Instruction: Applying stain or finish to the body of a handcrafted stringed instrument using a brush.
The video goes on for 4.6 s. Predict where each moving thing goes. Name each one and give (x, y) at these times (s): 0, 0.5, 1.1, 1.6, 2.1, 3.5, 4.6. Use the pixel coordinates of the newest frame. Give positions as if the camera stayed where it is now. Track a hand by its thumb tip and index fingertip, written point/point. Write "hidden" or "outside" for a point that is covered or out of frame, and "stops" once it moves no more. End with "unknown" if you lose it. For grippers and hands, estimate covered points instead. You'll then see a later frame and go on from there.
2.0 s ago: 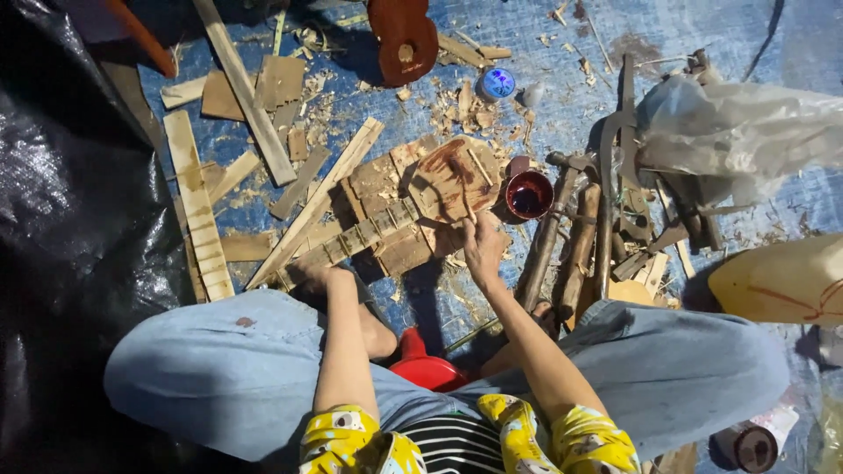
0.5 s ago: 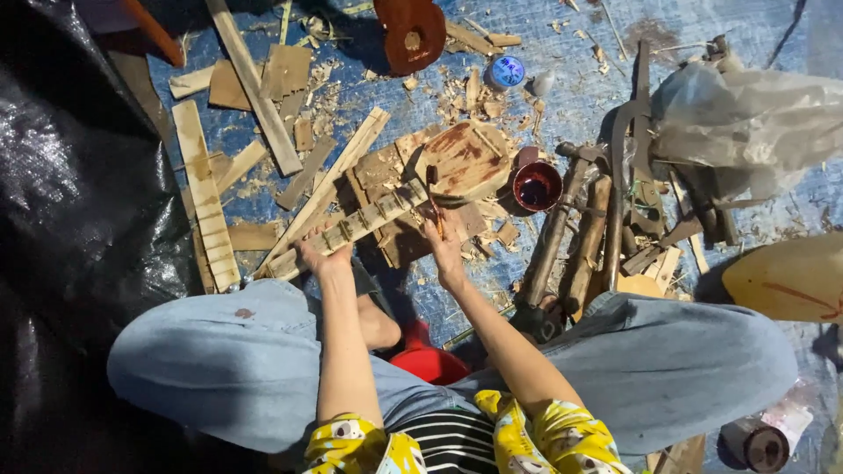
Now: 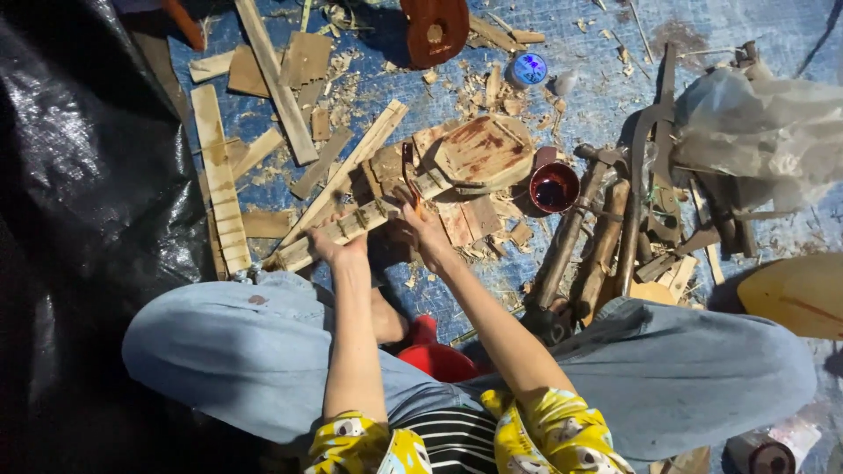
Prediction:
unfinished wooden stringed instrument: (382, 211) (388, 217) (390, 216) (394, 216) (394, 218) (408, 206) (406, 207)
small stain brush: (412, 182) (418, 182) (422, 179) (425, 177) (425, 179) (561, 204) (561, 200)
left hand: (303, 227)/(324, 221) (343, 222)/(360, 223) (381, 252)/(410, 259) (379, 229)/(409, 240) (391, 238)/(382, 235) (341, 212)/(347, 210) (319, 225)/(344, 211)
right hand: (401, 201)/(400, 192) (398, 211)/(401, 189) (406, 208)/(406, 187) (408, 210)/(408, 187) (410, 209)/(409, 189) (567, 223)/(569, 214) (566, 213)/(569, 206)

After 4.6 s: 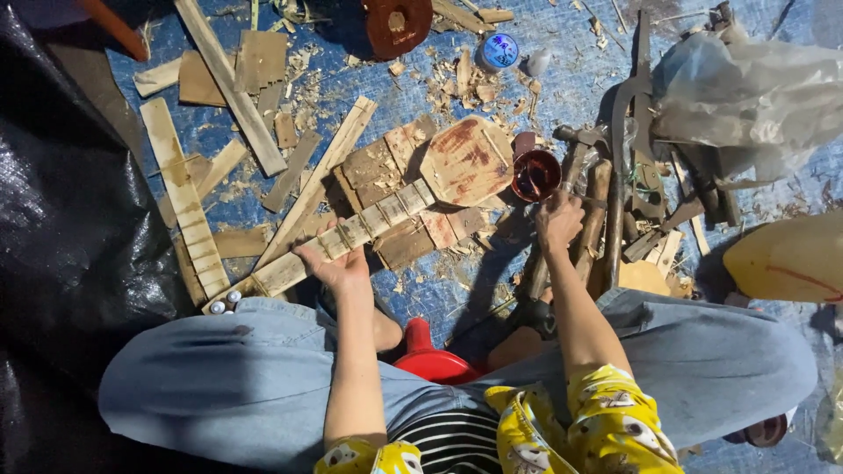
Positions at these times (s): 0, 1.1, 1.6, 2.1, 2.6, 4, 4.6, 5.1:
unfinished wooden stringed instrument: (382, 217) (385, 186) (351, 163) (302, 100) (248, 107) (109, 104) (5, 150) (83, 133)
small stain brush: (543, 190) (538, 219) (538, 219) (538, 219) (538, 219) (538, 219) (538, 219) hidden
left hand: (292, 248)/(318, 228) (278, 228)/(306, 200) (256, 181)/(281, 163) (181, 55)/(235, 29) outside/(222, 1) outside unknown
right hand: (549, 203)/(551, 195) (614, 159)/(593, 132) (602, 158)/(573, 142) (559, 158)/(552, 145) (522, 169)/(514, 155) (517, 151)/(523, 156) (389, 208)/(434, 124) (511, 179)/(508, 184)

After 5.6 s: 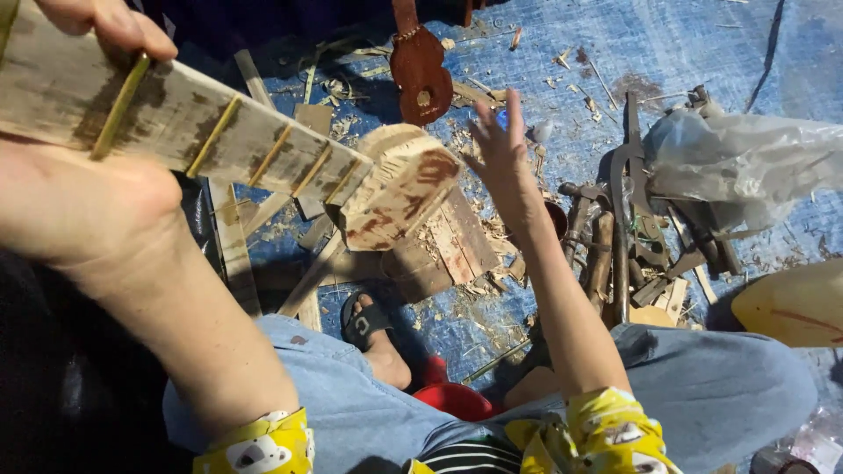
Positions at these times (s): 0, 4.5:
right hand: (524, 155)/(513, 92) (501, 204)/(500, 205)

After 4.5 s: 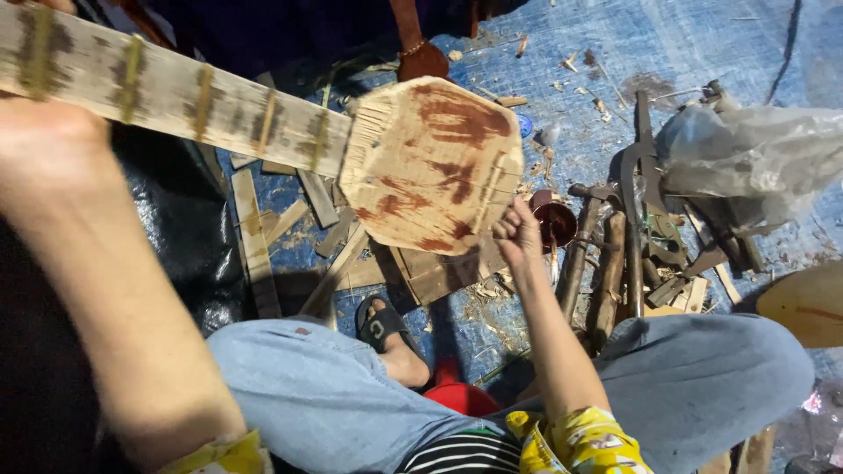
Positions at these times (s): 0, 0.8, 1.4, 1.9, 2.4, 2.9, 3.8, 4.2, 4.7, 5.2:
unfinished wooden stringed instrument: hidden (362, 225) (369, 298) (376, 262) (379, 257) (380, 254) (391, 256) (412, 267) (421, 266) (419, 265)
right hand: (506, 207)/(506, 208) (412, 214)/(419, 219) (404, 254)/(414, 263) (395, 252)/(406, 264) (392, 249)/(398, 262) (371, 266)/(381, 276) (504, 259)/(497, 248) (543, 251)/(549, 258) (555, 254)/(559, 254) (559, 254)/(559, 248)

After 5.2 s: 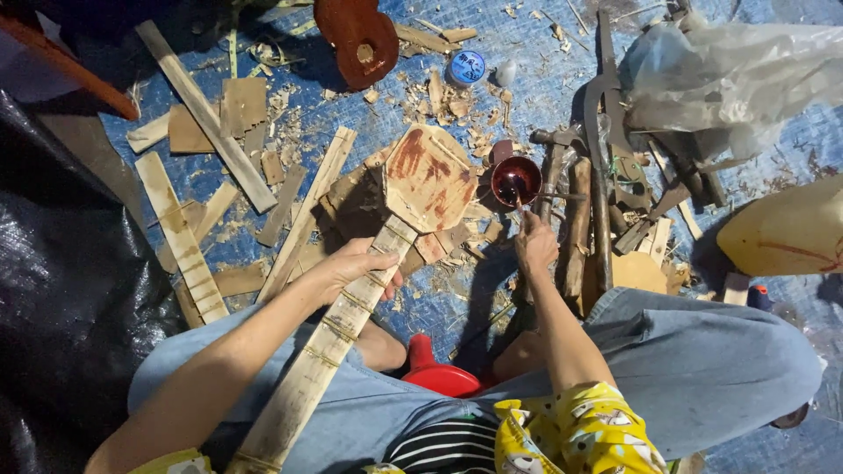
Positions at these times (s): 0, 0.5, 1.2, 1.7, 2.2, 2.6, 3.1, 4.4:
unfinished wooden stringed instrument: (371, 276) (367, 272) (353, 271) (355, 268) (350, 266) (352, 268) (357, 268) (363, 273)
small stain brush: (519, 207) (476, 198) (448, 211) (443, 204) (458, 210) (474, 187) (450, 214) (472, 179)
left hand: (405, 257)/(399, 264) (402, 250)/(398, 261) (387, 253)/(384, 262) (390, 252)/(385, 257) (384, 249)/(378, 255) (383, 251)/(380, 255) (386, 249)/(381, 259) (391, 262)/(387, 265)
right hand: (525, 221)/(525, 213) (494, 219)/(488, 209) (485, 234)/(478, 225) (473, 227)/(465, 215) (476, 242)/(470, 230) (478, 234)/(469, 228) (463, 250)/(454, 241) (492, 213)/(486, 206)

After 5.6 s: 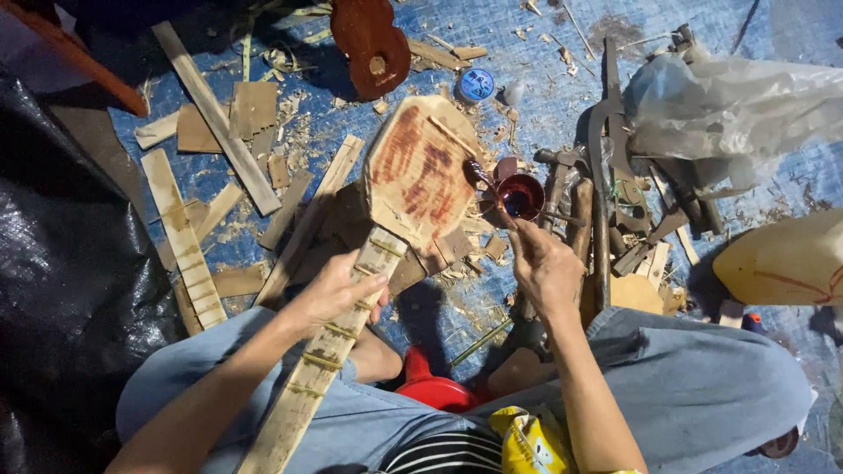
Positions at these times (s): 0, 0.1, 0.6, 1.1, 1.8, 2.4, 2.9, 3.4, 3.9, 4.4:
small stain brush: (493, 192) (491, 191) (461, 194) (530, 217) (524, 220) (437, 225) (439, 205) (458, 190) (458, 198) (472, 210)
right hand: (513, 233)/(510, 227) (509, 234)/(508, 227) (475, 238)/(472, 234) (540, 232)/(539, 227) (530, 235)/(531, 235) (473, 243)/(471, 234) (481, 230)/(476, 226) (484, 230)/(479, 232) (484, 235)/(481, 236) (494, 240)/(489, 233)

